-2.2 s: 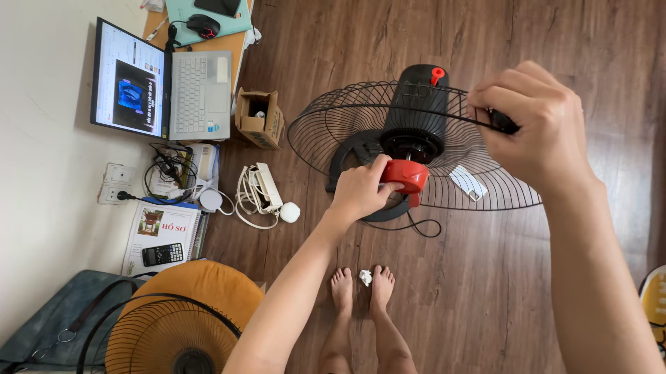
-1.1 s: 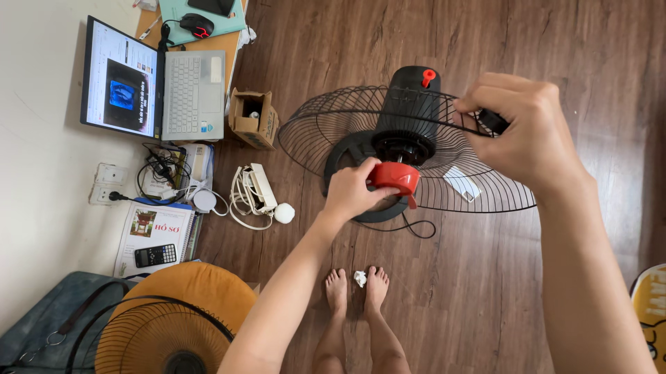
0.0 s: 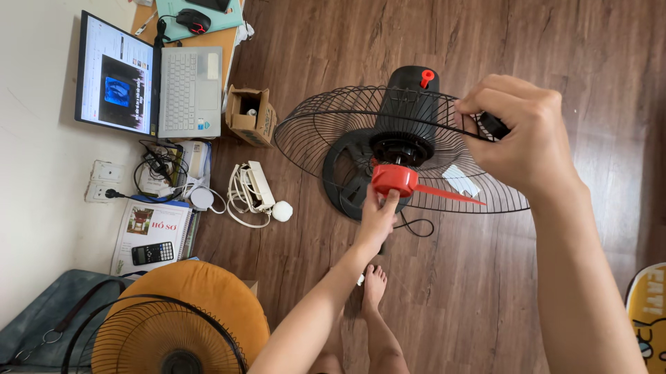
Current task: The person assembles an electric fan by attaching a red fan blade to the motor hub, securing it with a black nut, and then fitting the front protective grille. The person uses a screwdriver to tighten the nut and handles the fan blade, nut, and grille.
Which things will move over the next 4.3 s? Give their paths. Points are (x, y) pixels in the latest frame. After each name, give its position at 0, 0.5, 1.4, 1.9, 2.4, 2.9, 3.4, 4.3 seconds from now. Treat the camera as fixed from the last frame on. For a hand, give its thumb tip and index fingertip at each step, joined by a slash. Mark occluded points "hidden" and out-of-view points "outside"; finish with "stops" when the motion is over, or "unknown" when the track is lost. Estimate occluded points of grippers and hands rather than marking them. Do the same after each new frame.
red fan blade: (395, 180) (391, 183) (392, 179) (388, 187) (385, 180) (384, 185) (392, 179) (387, 202)
black plastic nut: (493, 126) (486, 135) (482, 134) (484, 141) (480, 139) (478, 142) (485, 138) (484, 143)
black-handled screwdriver: hidden hidden (402, 239) (392, 258) (388, 247) (364, 234) (341, 222) hidden
left hand: (394, 192)/(388, 186) (393, 194)/(367, 177) (366, 169)/(402, 181) (374, 198)/(383, 199) (397, 182)/(390, 188) (409, 197)/(367, 182) (408, 199)/(367, 170) (375, 210)/(379, 184)
right hand: (468, 119)/(468, 113) (455, 121)/(463, 119) (456, 122)/(461, 118) (459, 129)/(462, 125) (454, 126)/(461, 124) (455, 128)/(459, 126) (458, 125)/(461, 121) (459, 133)/(459, 125)

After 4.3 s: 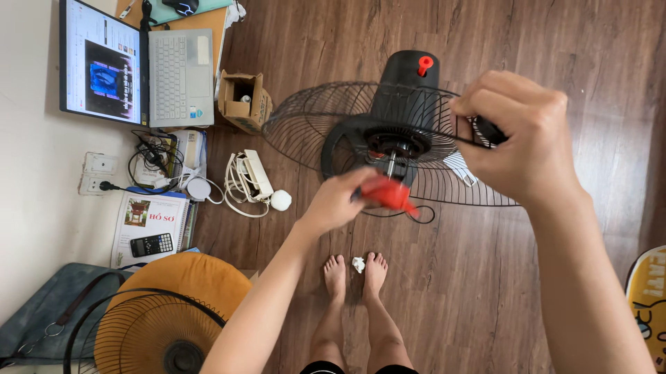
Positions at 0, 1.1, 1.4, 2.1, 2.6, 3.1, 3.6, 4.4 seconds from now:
red fan blade: (386, 192) (386, 196) (384, 196) (372, 246) (374, 239) (386, 241) (387, 206) (389, 197)
black-handled screwdriver: hidden (315, 194) (313, 196) (287, 216) (286, 211) (291, 211) (306, 200) (310, 191)
left hand: (373, 200)/(377, 173) (359, 208)/(374, 190) (356, 206)/(375, 193) (348, 247)/(339, 256) (345, 237)/(334, 251) (359, 240)/(353, 248) (361, 207)/(391, 193) (366, 204)/(387, 178)

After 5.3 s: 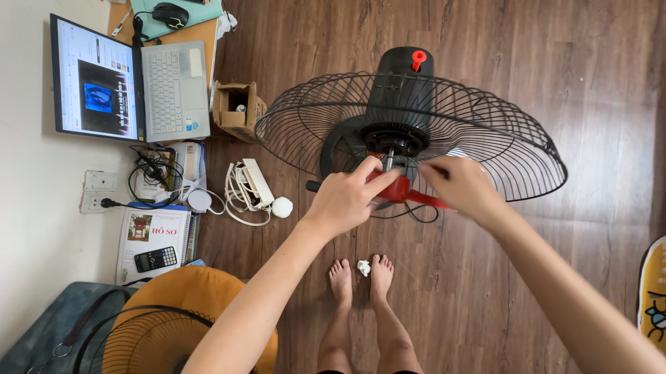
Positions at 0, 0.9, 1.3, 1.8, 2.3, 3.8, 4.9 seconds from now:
red fan blade: (391, 188) (394, 171) (396, 170) (395, 173) (397, 173) (388, 175) (385, 174)
black plastic nut: (440, 171) (424, 172) stops
black-handled screwdriver: (313, 186) (309, 182) (314, 183) (316, 190) (313, 181) hidden (397, 250)
left hand: (375, 205)/(396, 175) (385, 186)/(384, 153) (384, 183)/(385, 149) (386, 186)/(382, 153) (388, 186)/(385, 153) (399, 172)/(381, 165) (391, 173)/(372, 177)
right hand: (420, 169)/(420, 167) (398, 157)/(399, 166) (399, 152)/(401, 163) (397, 151)/(401, 165) (395, 151)/(404, 160) (396, 153)/(400, 164) (394, 153)/(399, 163)

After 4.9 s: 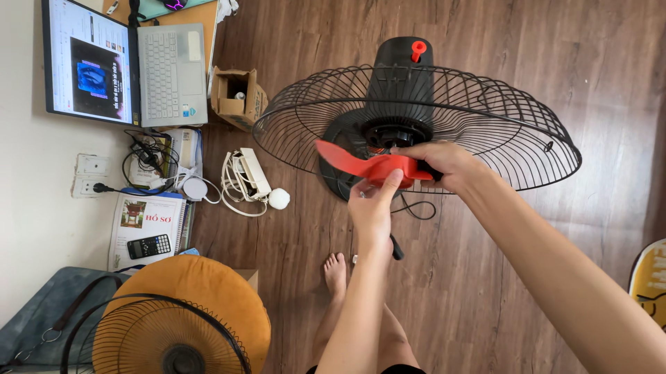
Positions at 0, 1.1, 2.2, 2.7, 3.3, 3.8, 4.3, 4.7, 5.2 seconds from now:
red fan blade: (388, 170) (395, 171) (390, 173) (390, 165) (397, 156) (401, 162) (411, 157) (405, 161) (406, 161)
black plastic nut: (430, 170) (433, 174) (427, 171) (443, 166) (504, 226) (540, 171) (563, 150) (540, 218) (413, 201)
black-handled screwdriver: (396, 248) hidden hidden (393, 239) (391, 229) (379, 238) (372, 227) (366, 220) (365, 222)
black standing fan with rear grille: (399, 114) (399, 114) (399, 114) (399, 114) (399, 114) (405, 118) (414, 117) (408, 127) (408, 127)
left hand: (395, 169)/(374, 172) (418, 183)/(369, 167) (417, 185)/(370, 170) (369, 161)/(383, 166) (385, 148)/(389, 158) (407, 158)/(374, 146) (426, 156)/(388, 143) (404, 145)/(399, 150) (403, 144)/(398, 150)
right hand: (398, 149)/(404, 160) (401, 148)/(398, 159) (400, 151)/(402, 165) (413, 142)/(412, 158) (467, 205)/(474, 193) (491, 136)/(531, 103) (531, 111)/(551, 90) (517, 183)/(523, 174) (429, 193)/(423, 188)

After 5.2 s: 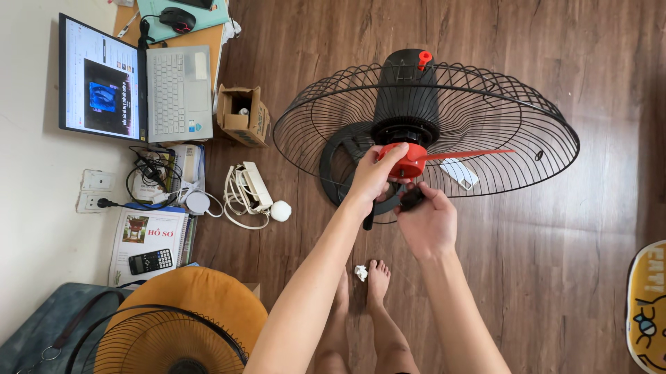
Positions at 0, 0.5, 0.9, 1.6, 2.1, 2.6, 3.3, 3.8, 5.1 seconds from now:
black plastic nut: (412, 198) (410, 199) (407, 194) (417, 179) (409, 178) (403, 181) stops
right hand: (427, 191)/(421, 186) (421, 193)/(413, 183) (410, 197)/(418, 180) (410, 178)/(417, 172) (404, 179)/(426, 175) (395, 182)/(415, 183) (398, 185)/(414, 186) (404, 183)/(409, 184) (412, 193)/(414, 188)

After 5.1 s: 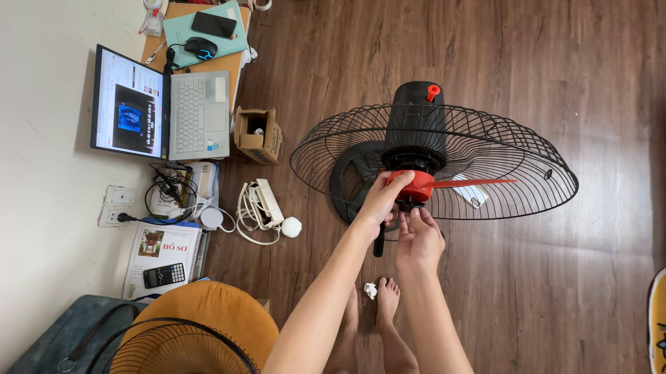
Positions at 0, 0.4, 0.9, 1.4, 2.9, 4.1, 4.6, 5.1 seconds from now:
right hand: (418, 211)/(420, 206) (419, 209)/(415, 204) (412, 208)/(411, 202) (420, 205)/(407, 204) (414, 203)/(408, 210) (417, 202)/(401, 214) (409, 199)/(401, 213) (418, 197)/(396, 208)

